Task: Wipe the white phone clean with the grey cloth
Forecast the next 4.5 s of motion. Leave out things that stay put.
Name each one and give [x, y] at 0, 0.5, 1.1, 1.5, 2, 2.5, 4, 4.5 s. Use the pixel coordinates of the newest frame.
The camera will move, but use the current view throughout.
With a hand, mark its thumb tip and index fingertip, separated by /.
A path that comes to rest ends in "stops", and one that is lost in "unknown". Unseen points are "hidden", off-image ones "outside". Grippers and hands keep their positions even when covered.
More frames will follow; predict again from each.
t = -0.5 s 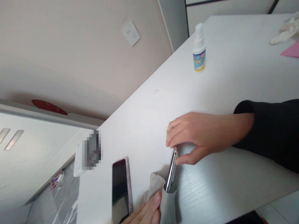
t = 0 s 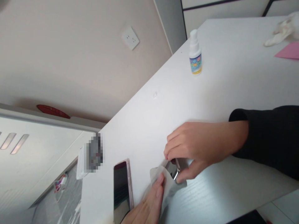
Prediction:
white phone: [172, 170] [173, 167] [175, 164] [170, 165] [165, 166] [171, 165] [165, 151] hidden
grey cloth: hidden [179, 171] [163, 178] [176, 165] [138, 184] [149, 185] [159, 183] [168, 177]
right hand: [176, 184]/[181, 164] [183, 161]/[185, 163] [174, 170]/[183, 169] [175, 162]/[182, 165] [173, 167]/[173, 163] [173, 171]/[174, 165] [171, 170]/[179, 168] [175, 163]/[186, 168]

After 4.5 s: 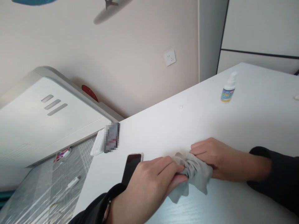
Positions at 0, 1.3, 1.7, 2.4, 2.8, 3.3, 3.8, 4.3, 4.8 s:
white phone: hidden [193, 167] [177, 171] [199, 162] [174, 168] [180, 160] [186, 155] [185, 158] [190, 172]
grey cloth: [189, 174] [179, 179] [157, 183] [188, 172] [155, 179] [181, 182] [183, 188] [184, 191] [176, 201]
left hand: [186, 179]/[181, 175] [165, 182]/[162, 182] [138, 201]/[144, 183] [168, 187]/[176, 169] [140, 197]/[144, 180] outside/[194, 186] outside/[182, 181] outside/[183, 181] [156, 216]/[176, 196]
right hand: [193, 168]/[202, 175] [191, 173]/[194, 172] [190, 176]/[189, 171] [192, 165]/[199, 171] [186, 170]/[194, 169] [185, 162]/[193, 170] [183, 160]/[201, 166] [183, 155]/[197, 164] [203, 193]/[184, 170]

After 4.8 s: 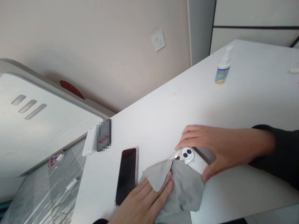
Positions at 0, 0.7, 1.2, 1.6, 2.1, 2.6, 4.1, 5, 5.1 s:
white phone: [187, 161] [190, 164] [211, 163] [185, 171] [186, 164] [164, 174] [144, 197] [170, 162] [170, 150]
grey cloth: [175, 190] [176, 192] [193, 176] [184, 184] [172, 194] [184, 180] [173, 179] [161, 185] [165, 181]
left hand: [156, 206]/[174, 185] [149, 210]/[172, 192] outside/[200, 162] unknown
right hand: [201, 180]/[180, 159] [206, 187]/[182, 158] [203, 175]/[187, 159] [206, 189]/[184, 157] [196, 186]/[176, 156] [198, 181]/[178, 156] [194, 195]/[176, 169] outside/[153, 197] [167, 220]/[160, 180]

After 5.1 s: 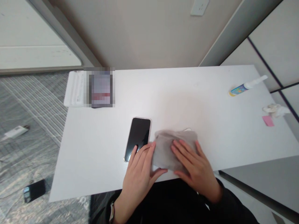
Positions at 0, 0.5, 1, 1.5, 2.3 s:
white phone: [187, 130] [170, 151] [181, 139] [168, 151] [182, 137]
grey cloth: [174, 149] [188, 139] [166, 152] [191, 141] [169, 153]
right hand: [172, 171]/[171, 148] [174, 163]/[179, 138] [164, 189]/[162, 155] [180, 164]/[184, 142] [164, 190]/[163, 151]

